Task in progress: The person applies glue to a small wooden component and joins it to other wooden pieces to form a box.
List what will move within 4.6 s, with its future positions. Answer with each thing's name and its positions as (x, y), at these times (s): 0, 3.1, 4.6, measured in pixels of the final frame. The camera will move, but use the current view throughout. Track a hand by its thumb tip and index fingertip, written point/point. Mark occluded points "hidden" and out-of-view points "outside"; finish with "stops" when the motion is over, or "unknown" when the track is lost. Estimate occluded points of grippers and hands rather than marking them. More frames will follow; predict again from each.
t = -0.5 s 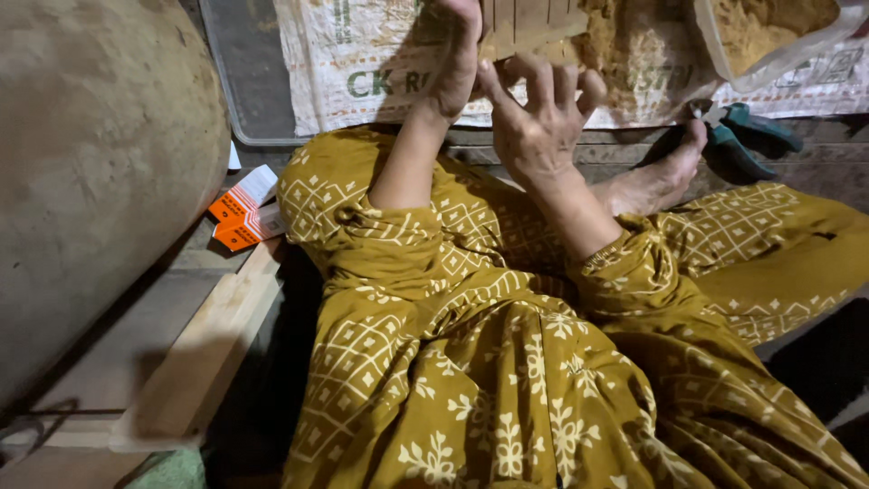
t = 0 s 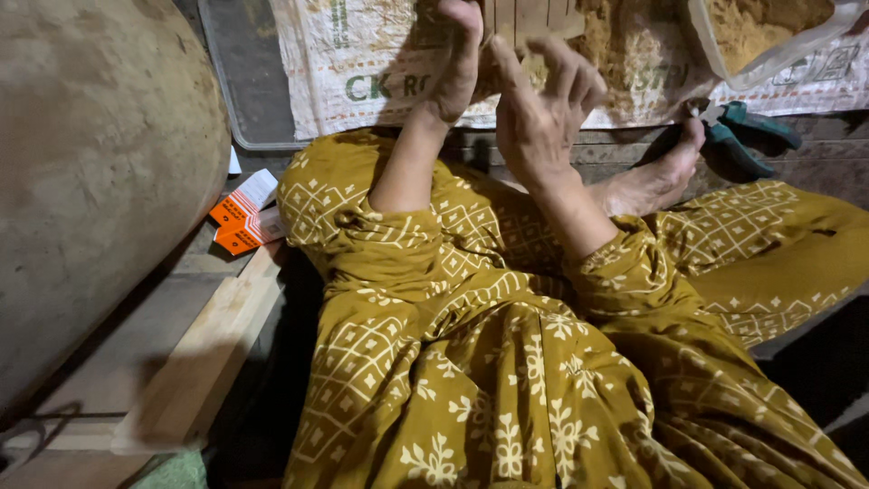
small slatted wooden box: (532, 19) (532, 1) outside
left hand: outside (472, 0)/(467, 10) outside/(471, 26)
right hand: (522, 73)/(492, 49) outside (541, 96)/(559, 75)

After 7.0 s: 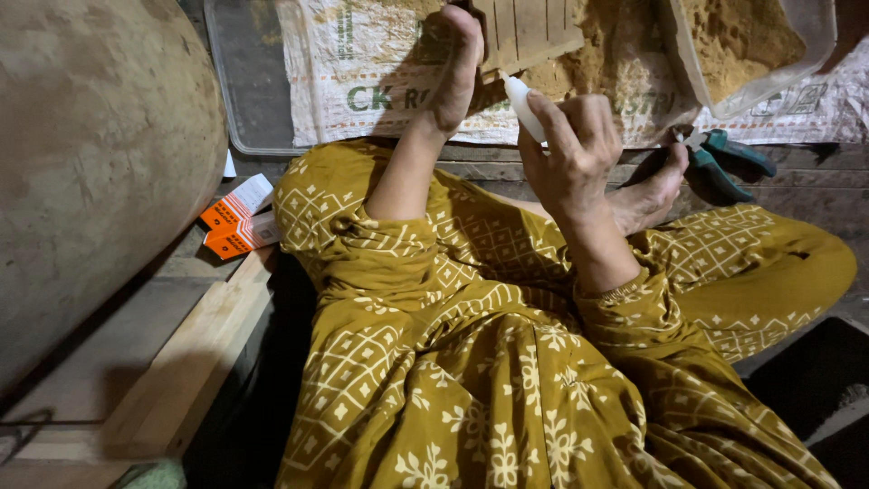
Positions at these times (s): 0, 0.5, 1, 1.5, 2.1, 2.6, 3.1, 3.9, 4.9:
small slatted wooden box: (527, 30) (527, 28) (524, 29) (522, 28) (522, 29) (529, 31) (460, 22) (537, 55) (516, 11)
small white glue bottle: (525, 109) (544, 102) (560, 97) (574, 91) (589, 88) (641, 63) (800, 91) hidden hidden
left hand: (437, 12)/(486, 24) (463, 14)/(496, 33) (443, 14)/(446, 41) (439, 18)/(449, 52) (414, 8)/(435, 51) (471, 27)/(475, 62) (378, 38)/(357, 10) (456, 84)/(509, 66) (506, 39)/(487, 15)
right hand: (534, 104)/(533, 96) (552, 100)/(553, 93) (564, 93)/(568, 85) (577, 86)/(581, 81) (587, 79)/(598, 76) (642, 68)/(660, 64) (790, 79)/(810, 93) (655, 33)/(608, 32) (699, 9)/(711, 31)

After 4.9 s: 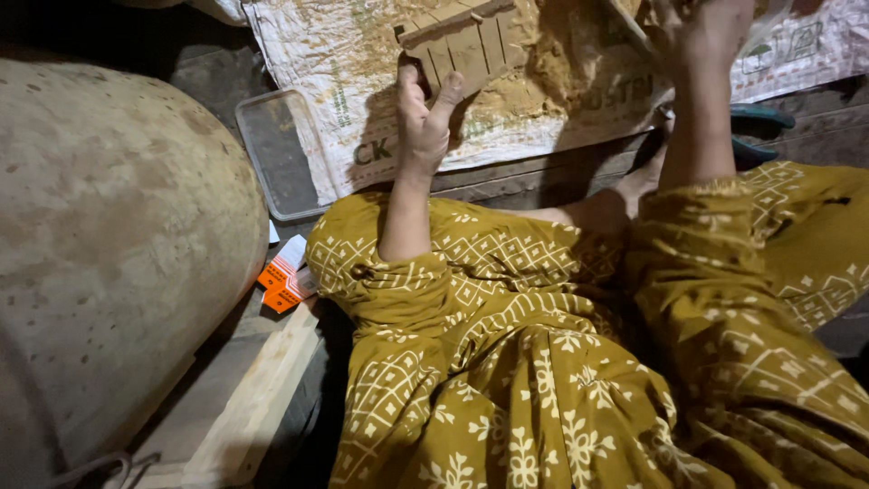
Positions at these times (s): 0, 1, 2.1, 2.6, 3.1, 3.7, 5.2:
small slatted wooden box: (464, 48) (478, 50) (488, 54) (476, 54) (479, 52) (477, 52) (482, 57)
left hand: (459, 73)/(443, 57) (464, 69)/(448, 78) (468, 74)/(455, 57) (458, 65)/(454, 49) (436, 67)/(450, 48) (427, 73)/(422, 48) (421, 71)/(443, 61)
right hand: outside/(681, 7) (527, 69)/(538, 49) (516, 84)/(538, 60) (494, 92)/(512, 57) unknown

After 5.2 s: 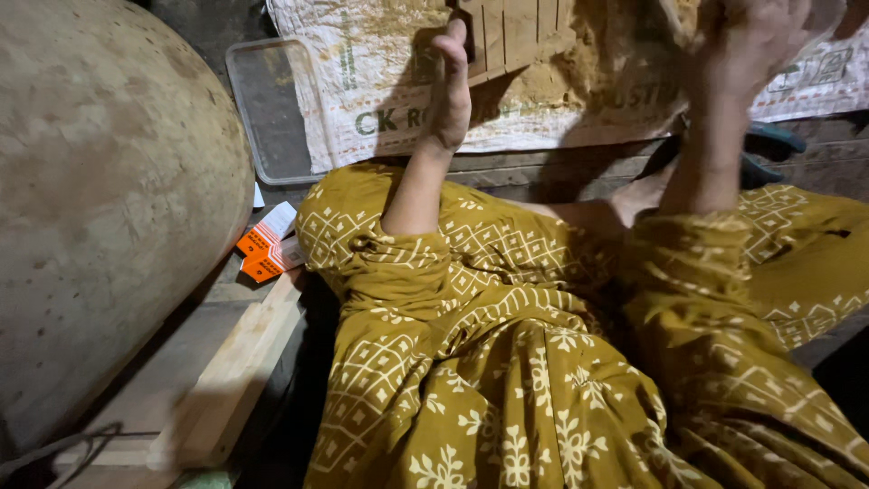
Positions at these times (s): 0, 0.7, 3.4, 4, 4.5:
left hand: (449, 39)/(471, 31) (448, 43)/(463, 4) (450, 46)/(473, 7) (453, 50)/(476, 7) (437, 34)/(470, 2)
right hand: outside/(716, 16) (525, 52)/(536, 61) (511, 74)/(523, 70) (494, 60)/(523, 48) (472, 69)/(516, 48)

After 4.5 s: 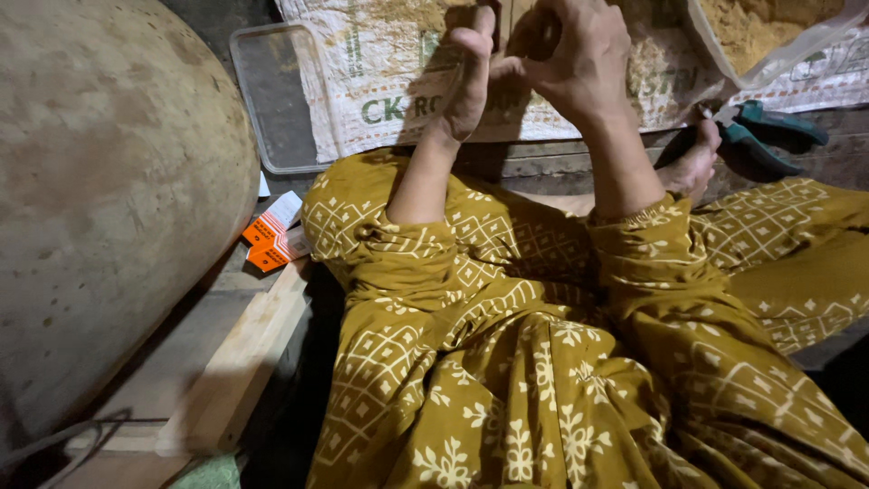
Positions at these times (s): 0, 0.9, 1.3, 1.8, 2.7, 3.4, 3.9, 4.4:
small slatted wooden box: (527, 27) (543, 31) stops
left hand: (447, 23)/outside (468, 29)/outside (472, 40)/outside (473, 40)/outside (473, 40)/outside (460, 46)/(498, 1) (479, 41)/outside (455, 22)/outside
right hand: (483, 59)/(528, 38) (710, 1)/(706, 8) (725, 11)/(759, 16) (587, 45)/(603, 48) (588, 60)/(586, 36) (590, 47)/(600, 45) (586, 57)/(559, 39) (590, 66)/(563, 68)

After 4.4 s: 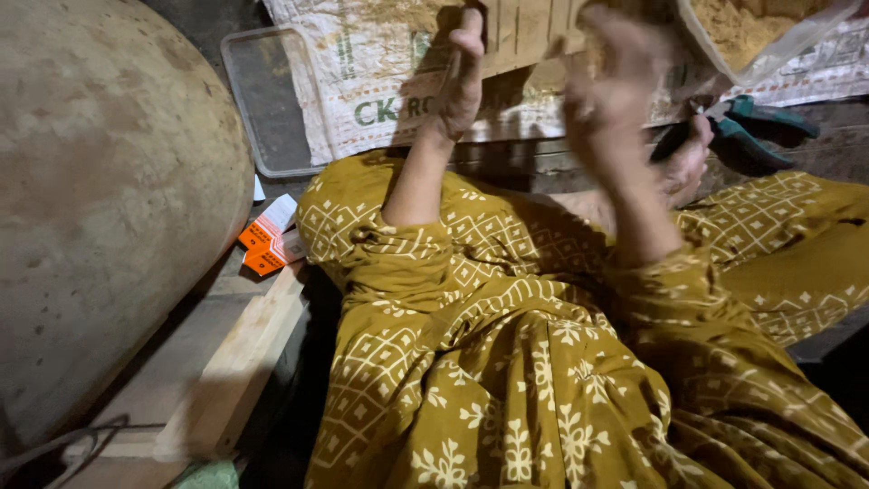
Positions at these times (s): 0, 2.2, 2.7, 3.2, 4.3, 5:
left hand: (440, 21)/outside (435, 4)/outside (456, 22)/outside (424, 18)/outside (439, 28)/(446, 1) (431, 33)/outside
right hand: (576, 63)/(549, 65) (524, 12)/(557, 25) (564, 60)/(532, 42) (514, 66)/(535, 46) (710, 2)/(716, 3) (753, 43)/(781, 31)

